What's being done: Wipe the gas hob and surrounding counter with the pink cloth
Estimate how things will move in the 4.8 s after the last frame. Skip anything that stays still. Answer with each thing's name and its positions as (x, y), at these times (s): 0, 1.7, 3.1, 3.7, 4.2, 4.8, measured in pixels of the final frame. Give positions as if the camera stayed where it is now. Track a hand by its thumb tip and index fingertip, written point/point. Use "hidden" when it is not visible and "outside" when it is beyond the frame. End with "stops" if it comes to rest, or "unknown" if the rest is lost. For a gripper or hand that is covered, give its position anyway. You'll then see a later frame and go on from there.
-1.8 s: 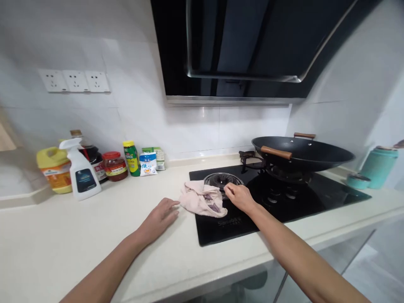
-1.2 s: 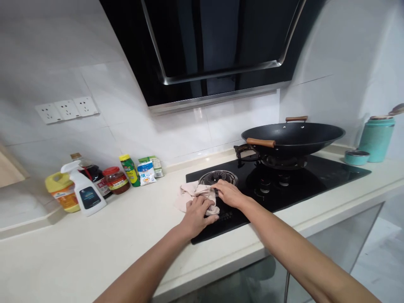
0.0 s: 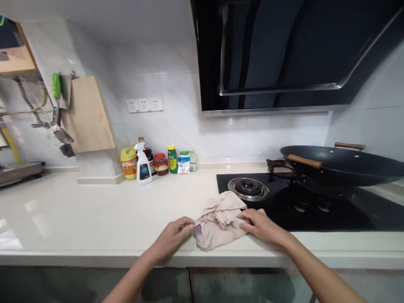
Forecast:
pink cloth: (221, 221) (242, 225) (242, 224) (231, 221) (240, 218) (235, 235)
left hand: (194, 227)/(196, 232) (207, 213)/(201, 211) (199, 209)/(195, 203) (199, 209)/(198, 205) (228, 253)/(224, 233) (182, 250)/(196, 250)

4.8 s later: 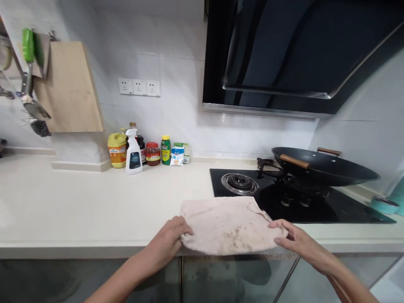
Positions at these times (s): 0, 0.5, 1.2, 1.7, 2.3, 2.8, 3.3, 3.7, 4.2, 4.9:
pink cloth: (230, 226) (217, 224) (240, 221) (243, 225) (222, 195) (169, 192) (205, 204) (200, 237) (127, 236) (179, 189)
left hand: (178, 239)/(192, 239) (173, 218)/(177, 220) (225, 201)/(231, 198) (273, 245)/(264, 223) (233, 195)/(225, 187) (180, 186)/(174, 183) (217, 198)/(213, 193) (217, 246)/(217, 223) (132, 238)/(139, 228) (191, 184)/(185, 178)
right hand: (275, 238)/(270, 227) (249, 226)/(241, 224) (280, 210)/(276, 213) (278, 212)/(274, 213) (279, 214)/(275, 214) (276, 214)/(275, 214) (279, 215)/(276, 215) (279, 216)/(277, 216) (281, 218)/(278, 217) (254, 182)/(252, 181)

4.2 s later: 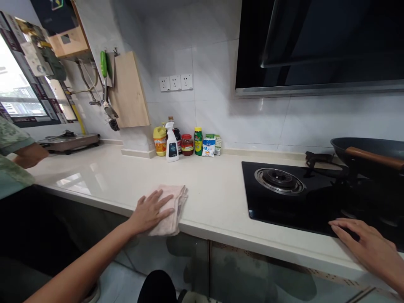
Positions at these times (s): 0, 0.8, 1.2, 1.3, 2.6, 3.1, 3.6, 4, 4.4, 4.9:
pink cloth: (166, 209) (208, 177) (230, 163) (233, 162) hidden hidden (302, 189) (298, 200) (270, 193) (249, 170)
left hand: (169, 211)/(175, 205) (220, 173)/(214, 167) (240, 161)/(234, 158) (242, 160)/(238, 159) unknown
right hand: (334, 228)/(330, 225) (296, 178)/(294, 177) (306, 170)/(303, 169) (312, 168)/(308, 167) (345, 161)/(338, 159) (325, 164)/(319, 167) (333, 165)/(326, 168) (329, 168)/(324, 171) (323, 171)/(318, 174) (315, 170)/(311, 172)

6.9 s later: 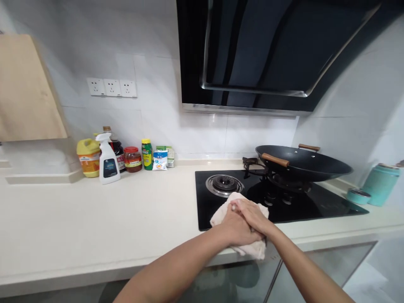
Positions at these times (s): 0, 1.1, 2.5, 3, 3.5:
pink cloth: (239, 225) (283, 229) hidden hidden (256, 190)
left hand: (262, 237)/(260, 209) (182, 231)/(185, 224) unknown
right hand: (238, 202)/(231, 205) (288, 218)/(286, 214) unknown

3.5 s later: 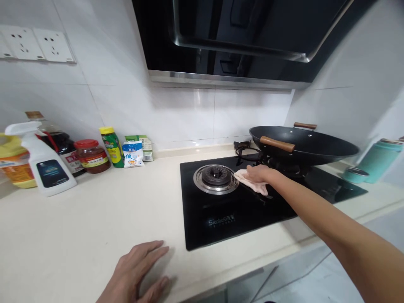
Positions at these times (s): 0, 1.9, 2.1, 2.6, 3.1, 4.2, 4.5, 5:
pink cloth: (251, 181) (321, 200) (320, 207) (220, 234) (176, 282) (307, 232) (221, 266) outside
left hand: (159, 280)/(165, 250) (163, 276)/(167, 248) (165, 277)/(168, 249) (159, 268)/(162, 241) (149, 259)/(154, 240) (168, 273)/(166, 250) (162, 273)/(164, 248) outside/(159, 272)
right hand: (242, 177)/(249, 172) (307, 190)/(313, 189) (303, 199)/(311, 197) (203, 243)/(213, 226) outside/(181, 278) (309, 250)/(296, 227) (222, 299)/(211, 260) outside/(133, 289)

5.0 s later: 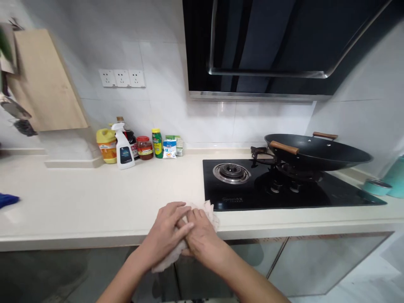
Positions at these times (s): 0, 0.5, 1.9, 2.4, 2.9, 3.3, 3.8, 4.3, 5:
pink cloth: (188, 231) (203, 230) (56, 241) (143, 239) (209, 239) (136, 238) (119, 238) (175, 204) (152, 230)
left hand: (189, 219)/(191, 208) (214, 252)/(216, 220) (59, 255)/(61, 230) (145, 250)/(147, 229) (209, 238)/(212, 230) (136, 248)/(138, 226) (132, 240)/(133, 213) (192, 192)/(186, 184) (166, 218)/(168, 203)
right hand: (181, 251)/(176, 215) (250, 200)/(248, 198) (244, 208)/(247, 208) (244, 209)/(246, 209) unknown

